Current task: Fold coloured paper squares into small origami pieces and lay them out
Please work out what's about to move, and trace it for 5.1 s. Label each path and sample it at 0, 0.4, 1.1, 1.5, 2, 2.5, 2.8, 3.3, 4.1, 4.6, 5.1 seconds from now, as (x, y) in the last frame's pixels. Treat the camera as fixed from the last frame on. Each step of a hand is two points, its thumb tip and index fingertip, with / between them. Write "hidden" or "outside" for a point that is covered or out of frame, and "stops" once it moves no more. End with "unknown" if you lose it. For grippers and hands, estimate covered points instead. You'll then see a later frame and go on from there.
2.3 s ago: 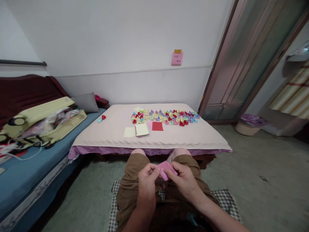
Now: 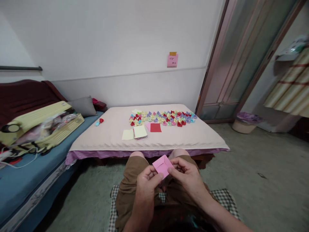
pink origami paper: (163, 167) (164, 175) (168, 179) (170, 179) (167, 178) (169, 180) (166, 180) (167, 183) (168, 182) (170, 183) (171, 186)
left hand: (163, 171)/(162, 171) (161, 171)/(161, 169) (160, 176)/(164, 178) (161, 178)/(166, 182) (166, 180)/(163, 177) (167, 183)/(161, 172) (170, 182)/(166, 176) (162, 175)/(165, 184) (164, 180)/(165, 186) (166, 180)/(166, 188) (167, 179)/(171, 191)
right hand: (167, 168)/(166, 166) (168, 172)/(166, 171) (176, 177)/(169, 173) (176, 176)/(174, 179) (175, 177)/(172, 182) (169, 179)/(168, 181) (171, 177)/(171, 185) (170, 178)/(172, 189) (175, 183)/(172, 183) (172, 184)/(170, 184) (172, 179)/(174, 191)

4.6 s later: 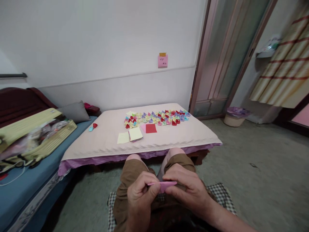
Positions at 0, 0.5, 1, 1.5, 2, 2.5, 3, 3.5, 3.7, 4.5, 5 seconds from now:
pink origami paper: (163, 186) (164, 189) (162, 177) (163, 180) (159, 178) (166, 182) (164, 180) (162, 175) (160, 175) (161, 176) (157, 174)
left hand: (160, 183)/(160, 190) (160, 182)/(165, 193) (167, 183)/(168, 192) (165, 184)/(168, 185) (162, 181)/(165, 183) (160, 180)/(162, 186) (160, 177)/(160, 180) (162, 181)/(157, 173) (161, 179)/(160, 173) (155, 177)/(159, 177) (151, 174)/(155, 178)
right hand: (165, 187)/(163, 186) (165, 181)/(168, 193) (166, 172)/(169, 181) (172, 178)/(168, 173) (173, 184)/(165, 178) (167, 179)/(170, 184) (168, 178)/(171, 182) (164, 172)/(164, 171) (163, 173)/(161, 171) (162, 169)/(161, 171) (158, 176)/(158, 178)

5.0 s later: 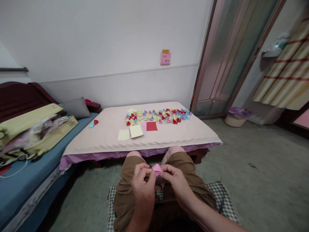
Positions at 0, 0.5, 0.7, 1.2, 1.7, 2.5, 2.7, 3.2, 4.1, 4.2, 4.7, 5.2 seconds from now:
pink origami paper: (157, 171) (158, 169) (159, 170) (160, 173) (162, 175) (161, 180) (161, 178) (162, 180) (163, 178) stops
left hand: (152, 170)/(156, 175) (157, 172)/(161, 176) (154, 170)/(158, 175) (156, 172)/(153, 168) (158, 176)/(154, 163) (157, 174)/(157, 165) (157, 172)/(157, 164) (158, 176)/(158, 164) (161, 178)/(159, 165) (161, 179)/(158, 165) (158, 175)/(156, 165) (159, 177)/(158, 166)
right hand: (159, 173)/(159, 175) (159, 169)/(160, 174) (161, 169)/(161, 172) (163, 173)/(162, 175) (165, 172)/(164, 174) (163, 177)/(166, 180) (162, 173)/(167, 181) (162, 173)/(166, 181) (165, 176)/(167, 179) (165, 177)/(168, 180) (166, 175)/(167, 178) (163, 171)/(167, 177)

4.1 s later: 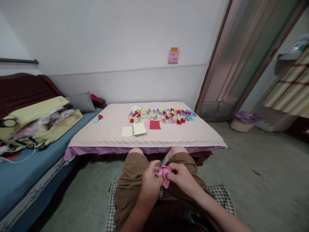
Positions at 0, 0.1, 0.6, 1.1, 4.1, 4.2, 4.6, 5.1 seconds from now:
pink origami paper: (165, 176) (165, 176) (164, 176) (164, 175) (188, 122) stops
right hand: (168, 175)/(170, 178) (168, 175)/(170, 178) (168, 173)/(170, 176) (165, 170)/(169, 176) (161, 156)/(162, 156) (160, 158)/(161, 157) (154, 147)/(156, 149) (153, 129)/(152, 127)

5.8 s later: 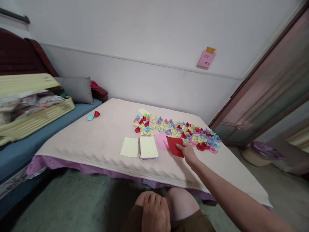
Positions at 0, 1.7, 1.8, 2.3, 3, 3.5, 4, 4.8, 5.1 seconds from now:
red origami paper: (175, 146) outside outside outside outside outside outside outside outside
left hand: (164, 204)/(166, 207) outside unknown
right hand: (176, 141)/(175, 139) outside outside unknown

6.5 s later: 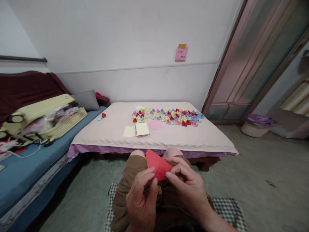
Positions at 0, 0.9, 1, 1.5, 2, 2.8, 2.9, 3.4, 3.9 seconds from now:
red origami paper: (157, 165) (157, 165) (157, 166) (156, 171) (155, 171) (158, 173) (158, 173) (161, 176) (161, 175)
left hand: (153, 181)/(154, 174) (156, 173)/(143, 161) (158, 174)/(147, 162) (160, 174)/(160, 170) (160, 173)/(159, 169) (158, 173)/(152, 164) (155, 171)/(145, 159) (153, 176)/(150, 173) (152, 180)/(150, 162)
right hand: (168, 171)/(171, 180) (161, 170)/(166, 157) (162, 170)/(166, 156) (164, 174)/(161, 163) (166, 173)/(161, 162) (164, 171)/(164, 166) (165, 171)/(165, 167) (168, 172)/(167, 169) (170, 173)/(169, 174)

